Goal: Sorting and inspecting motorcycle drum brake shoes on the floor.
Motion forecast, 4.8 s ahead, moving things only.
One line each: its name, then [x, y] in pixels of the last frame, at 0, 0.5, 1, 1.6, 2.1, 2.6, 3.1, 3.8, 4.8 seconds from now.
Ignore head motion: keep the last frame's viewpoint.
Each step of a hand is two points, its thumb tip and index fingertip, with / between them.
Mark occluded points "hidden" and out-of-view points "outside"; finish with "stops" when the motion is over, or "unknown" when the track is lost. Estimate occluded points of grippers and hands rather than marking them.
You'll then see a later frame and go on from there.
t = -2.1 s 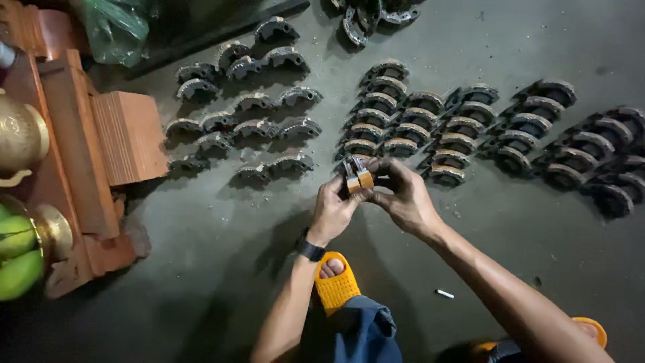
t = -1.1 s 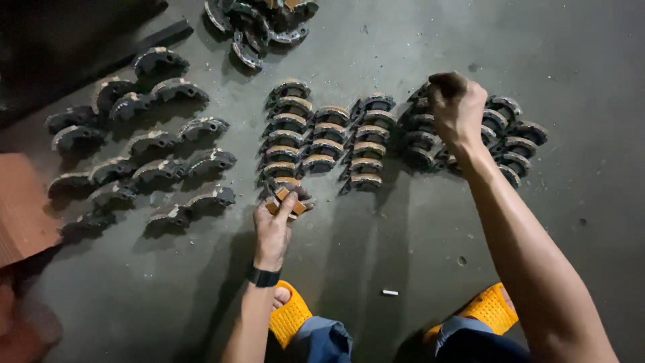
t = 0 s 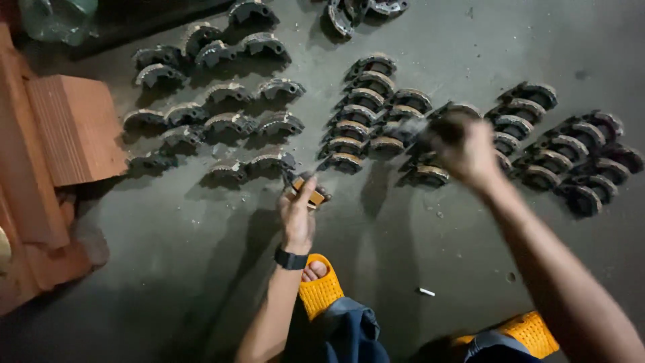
bunch of orange-lined brake shoes: [307, 192] [314, 190] [329, 188] [330, 181] [332, 178] [340, 176] [331, 184] [321, 182] [325, 179]
dark curved brake shoe: [428, 131] [390, 174] [427, 73] [441, 61] stops
dark curved brake shoe: [363, 98] [363, 98] [363, 98] [450, 24] [434, 58] [446, 40] stops
worn curved brake shoe: [350, 129] [350, 129] [350, 129] [350, 129] [350, 129] [350, 129] [350, 129] [350, 129] [431, 64]
left hand: [310, 182]/[308, 181] [322, 182]/[321, 185] [339, 181]/[336, 183] [341, 177]/[340, 177] [346, 174]/[346, 166] [341, 173]/[345, 166] [334, 179]/[338, 168] [325, 179]/[330, 175] [326, 178]/[328, 168]
right hand: [427, 136]/[428, 129] [383, 180]/[387, 174] [427, 84]/[429, 67] [446, 36]/[457, 27] [456, 71]/[443, 34] [478, 86]/[492, 56] [415, 199]/[416, 190] [389, 180]/[386, 171] [431, 72]/[438, 66]

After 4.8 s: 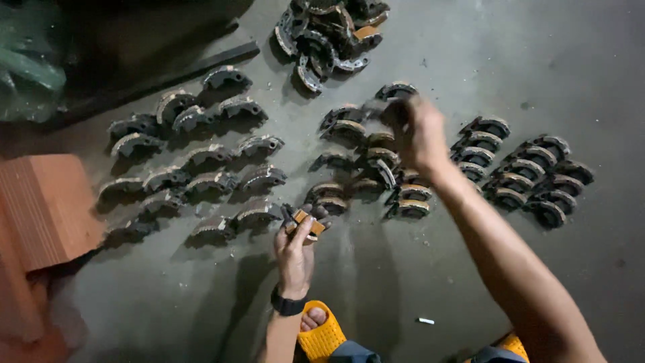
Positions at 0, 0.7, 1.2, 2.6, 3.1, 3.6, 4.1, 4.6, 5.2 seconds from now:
bunch of orange-lined brake shoes: [305, 222] [302, 226] [306, 230] [329, 230] [330, 223] [333, 223] [325, 212] [315, 220] [288, 233]
worn curved brake shoe: [388, 111] [396, 92] stops
tan-lined brake shoe: [381, 169] [381, 169] [381, 169] [374, 175] [356, 223] [356, 222] [351, 219] [334, 222] [335, 207]
left hand: [306, 221]/[307, 210] [302, 223]/[305, 217] [309, 225]/[311, 212] [342, 240]/[343, 217] [342, 237]/[342, 229] [344, 237]/[343, 226] [328, 215]/[334, 212] [289, 222]/[322, 211] [286, 237]/[283, 224]
right hand: [389, 115]/[395, 110] [394, 173]/[397, 158] [386, 176]/[389, 158] [377, 183]/[379, 164] [350, 243]/[358, 214] [353, 244]/[351, 211] [347, 233]/[351, 206] [339, 242]/[340, 215] [339, 215]/[337, 202]

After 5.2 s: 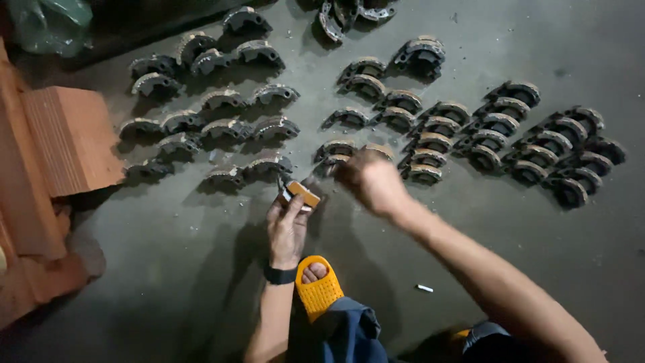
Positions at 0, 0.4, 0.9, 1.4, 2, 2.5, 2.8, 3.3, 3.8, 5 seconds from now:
bunch of orange-lined brake shoes: [299, 195] [295, 198] [306, 190] [321, 175] [314, 187] [322, 179] [324, 179] [335, 183] [306, 177] [336, 194]
tan-lined brake shoe: [348, 173] [334, 175] [350, 170] stops
orange-lined brake shoe: [335, 162] [335, 162] [343, 160] [345, 175] [352, 169] [376, 157] stops
left hand: [297, 198]/[296, 186] [295, 199]/[296, 186] [313, 191]/[310, 184] [334, 186]/[332, 177] [328, 192]/[321, 182] [313, 175]/[324, 169] [326, 175]/[330, 163] [345, 181]/[348, 169] [303, 174]/[305, 171] [344, 187]/[344, 183]
right hand: [351, 181]/[350, 169] [339, 179]/[344, 159] [349, 173]/[353, 152] [339, 192]/[347, 172] [349, 174]/[356, 164] [338, 186]/[335, 168] [344, 187]/[338, 170] [354, 190]/[352, 168] [358, 202]/[353, 194] [421, 210]/[424, 196]

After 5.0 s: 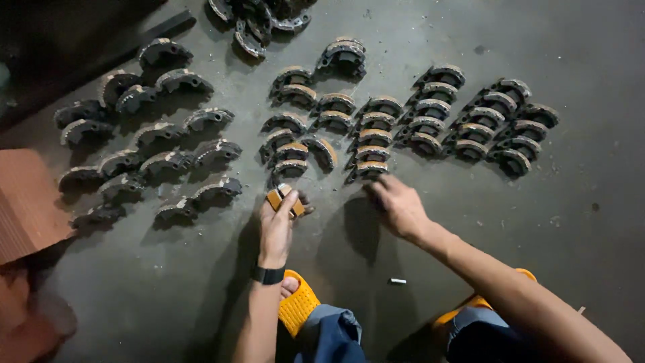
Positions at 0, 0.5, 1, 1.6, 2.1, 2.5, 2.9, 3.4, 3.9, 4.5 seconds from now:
bunch of orange-lined brake shoes: [286, 202] [296, 198] [265, 203] [250, 202] [216, 213] [214, 215] [206, 209] [209, 206] [206, 207] [214, 219]
orange-lined brake shoe: [291, 152] [291, 152] [291, 152] [274, 151] [232, 196] [235, 201] [233, 207] [225, 209] [228, 208] [242, 228]
left hand: [292, 194]/[293, 189] [304, 193]/[305, 189] [273, 199]/[272, 195] [261, 199]/[258, 192] [229, 204]/[227, 201] [224, 210]/[215, 203] [223, 211]/[219, 205] [229, 206]/[227, 195] [218, 206]/[220, 193] [237, 231]/[236, 204]
right hand: [372, 202]/[372, 189] [371, 179]/[373, 154] [341, 164]/[343, 144] [308, 152]/[311, 140] [280, 199]/[272, 186] [277, 200]/[268, 191] [275, 210]/[274, 195] [272, 209]/[263, 200] [282, 196]/[267, 192] [296, 186]/[283, 188]

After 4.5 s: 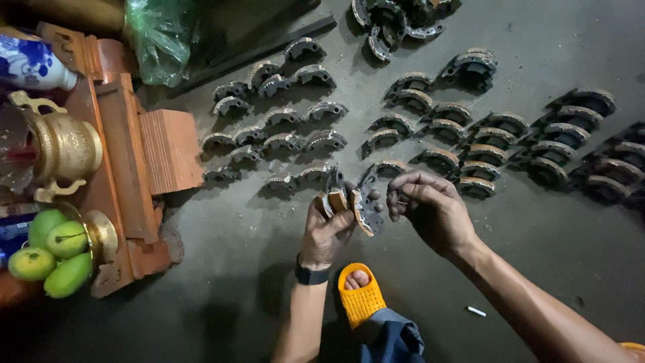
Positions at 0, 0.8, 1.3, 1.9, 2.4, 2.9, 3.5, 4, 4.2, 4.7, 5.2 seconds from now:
bunch of orange-lined brake shoes: [334, 199] [341, 199] [340, 199] [363, 200] [374, 195] [377, 200] [361, 200] [356, 194] [357, 196] [353, 187] [358, 177]
orange-lined brake shoe: [364, 211] [379, 196] [377, 194] outside outside outside stops
orange-lined brake shoe: [391, 124] [391, 124] [391, 124] [391, 124] [391, 124] [391, 124] [391, 124] [391, 124] [391, 124] [391, 124] [396, 138]
tan-lined brake shoe: [437, 159] [437, 159] [437, 159] [437, 159] [437, 159] [437, 159] [437, 159] [437, 159] [437, 159] [403, 159] [401, 157]
left hand: [351, 214]/[354, 190] [370, 201]/[359, 189] [367, 200]/[359, 192] [366, 198]/[366, 192] [382, 193]/[382, 187] [380, 195]/[381, 187] [368, 197]/[370, 191] [363, 193]/[367, 189] [364, 197]/[369, 192] [360, 189]/[367, 185] [373, 182]/[374, 175]
right hand: [410, 188]/[396, 187] [401, 193]/[381, 180] [401, 191]/[383, 181] outside outside outside [499, 152]/[499, 139] [433, 181]/[436, 151] [433, 183]/[441, 154] [408, 167]/[404, 151] [401, 148]/[408, 137]

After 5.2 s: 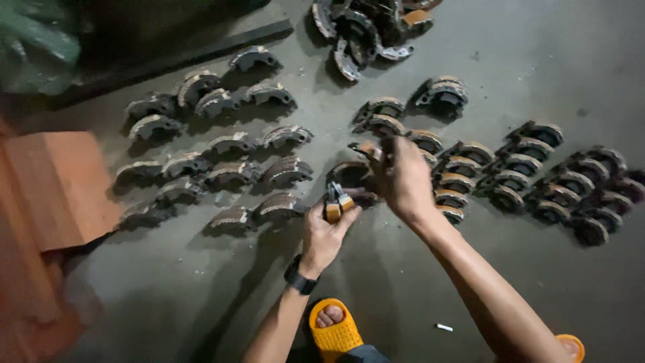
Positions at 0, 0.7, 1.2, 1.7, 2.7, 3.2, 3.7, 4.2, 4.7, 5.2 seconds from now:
bunch of orange-lined brake shoes: [338, 204] [350, 215] [351, 218] [352, 233] [339, 243] [340, 235] [343, 238] [362, 233] [373, 235] [381, 261]
orange-lined brake shoe: [371, 153] [368, 206] [368, 212] [366, 226] [344, 246] [359, 245] [390, 210] [379, 214] [383, 224] [389, 255]
left hand: [356, 210]/[354, 200] [367, 225]/[366, 215] [358, 232]/[361, 222] [354, 217]/[362, 215] [323, 243]/[350, 232] [331, 242]/[336, 235] [333, 248]/[349, 220] [327, 227]/[360, 215] [340, 244]/[371, 230] [376, 275]/[385, 272]
right hand: [379, 166]/[386, 154] [365, 228]/[375, 204] [368, 241]/[379, 214] [387, 221]/[374, 212] [398, 240]/[382, 225] [393, 284]/[397, 237] [401, 246]/[397, 212] [381, 246]/[387, 214] [370, 260]/[381, 218] [390, 277]/[390, 250]

